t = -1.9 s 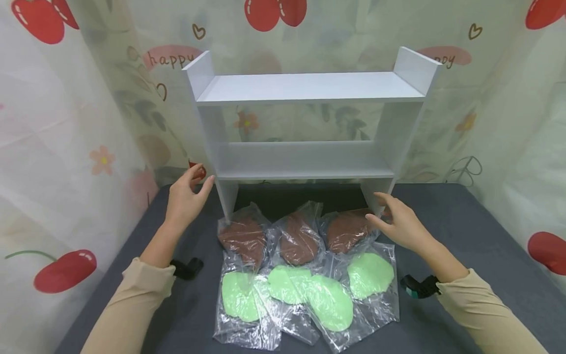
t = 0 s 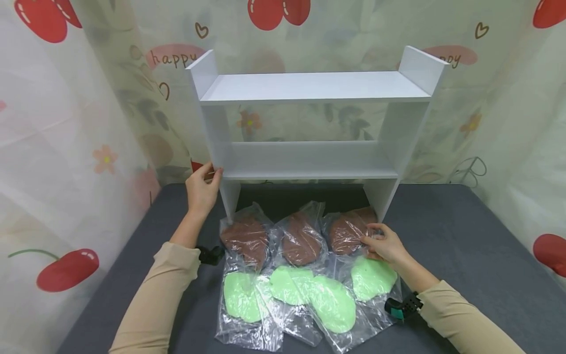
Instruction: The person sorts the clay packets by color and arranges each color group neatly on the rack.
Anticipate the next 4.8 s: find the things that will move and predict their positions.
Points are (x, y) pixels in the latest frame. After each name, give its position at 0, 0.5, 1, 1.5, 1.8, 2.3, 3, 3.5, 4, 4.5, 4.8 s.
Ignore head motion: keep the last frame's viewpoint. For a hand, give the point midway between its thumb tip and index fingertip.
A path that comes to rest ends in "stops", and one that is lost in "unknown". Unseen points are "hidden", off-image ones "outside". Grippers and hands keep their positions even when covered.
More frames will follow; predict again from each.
brown clay packet: (351, 231) (352, 229) (350, 225) (343, 225) (336, 227) (322, 232) (312, 222) (295, 199) (280, 162) (262, 125) (257, 104)
right hand: (361, 229) (363, 227) (365, 221) (359, 219) (353, 221) (342, 227) (333, 217) (321, 195) (308, 161) (292, 125) (285, 105)

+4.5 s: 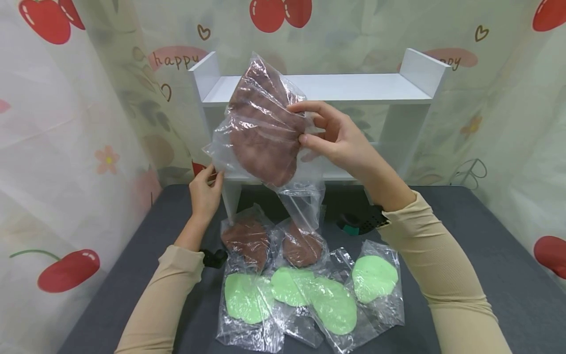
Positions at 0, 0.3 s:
brown clay packet: (264, 126) (260, 105)
right hand: (294, 127) (287, 106)

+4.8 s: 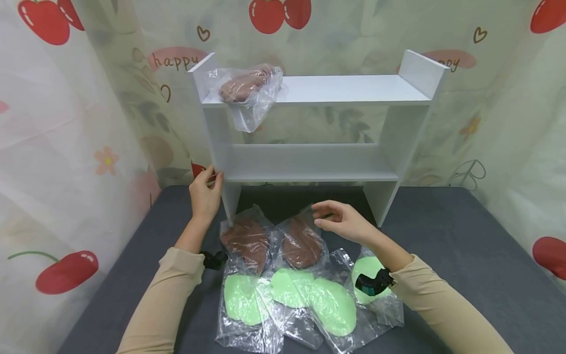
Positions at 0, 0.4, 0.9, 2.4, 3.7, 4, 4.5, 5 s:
brown clay packet: (301, 242) (301, 242) (301, 242) (297, 244) (302, 236) (303, 234) (304, 230) (305, 226)
right hand: (312, 213) (317, 224) (318, 229) (312, 237) (318, 225) (319, 224) (323, 219) (326, 217)

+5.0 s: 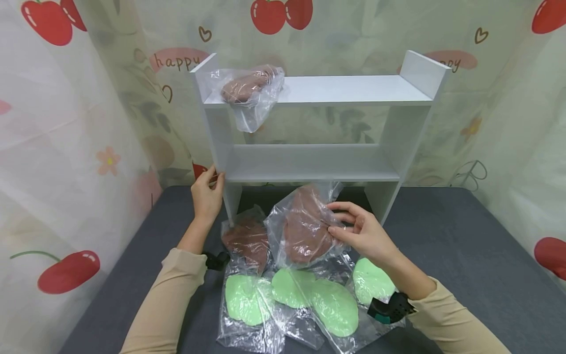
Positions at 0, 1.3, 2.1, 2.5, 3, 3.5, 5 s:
brown clay packet: (307, 226) (327, 184) (338, 149) (339, 130) (338, 106) (330, 89) (311, 88)
right hand: (327, 217) (352, 182) (368, 151) (370, 132) (366, 104) (353, 85) (331, 76)

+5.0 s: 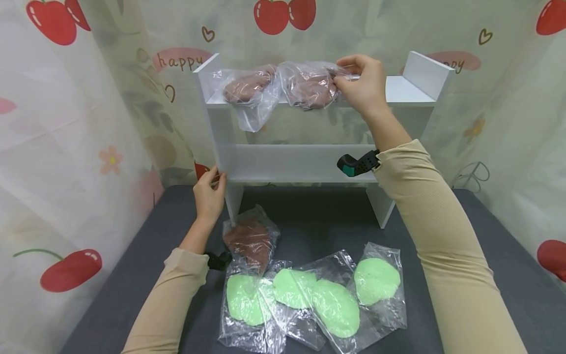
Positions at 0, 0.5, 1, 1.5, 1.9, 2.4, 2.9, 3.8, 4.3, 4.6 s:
right hand: (334, 76) (336, 76) (351, 83) (351, 107) (335, 150) (318, 191) (293, 223) (274, 228) (267, 231) (265, 234)

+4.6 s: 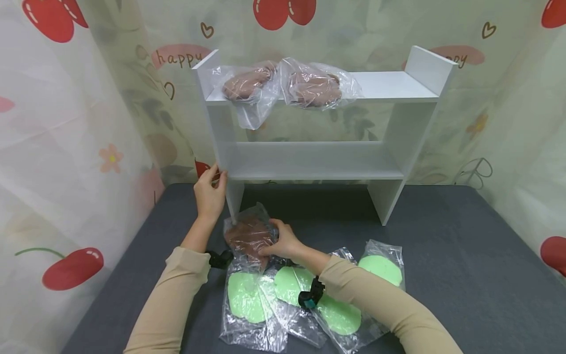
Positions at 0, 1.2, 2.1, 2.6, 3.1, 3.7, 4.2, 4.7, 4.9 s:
brown clay packet: (250, 239) (250, 241) (263, 231) (269, 228) (275, 226) (286, 219) (300, 207) (313, 190) (319, 181)
right hand: (265, 232) (267, 233) (280, 223) (286, 222) (294, 220) (308, 216) (325, 205) (340, 192) (349, 186)

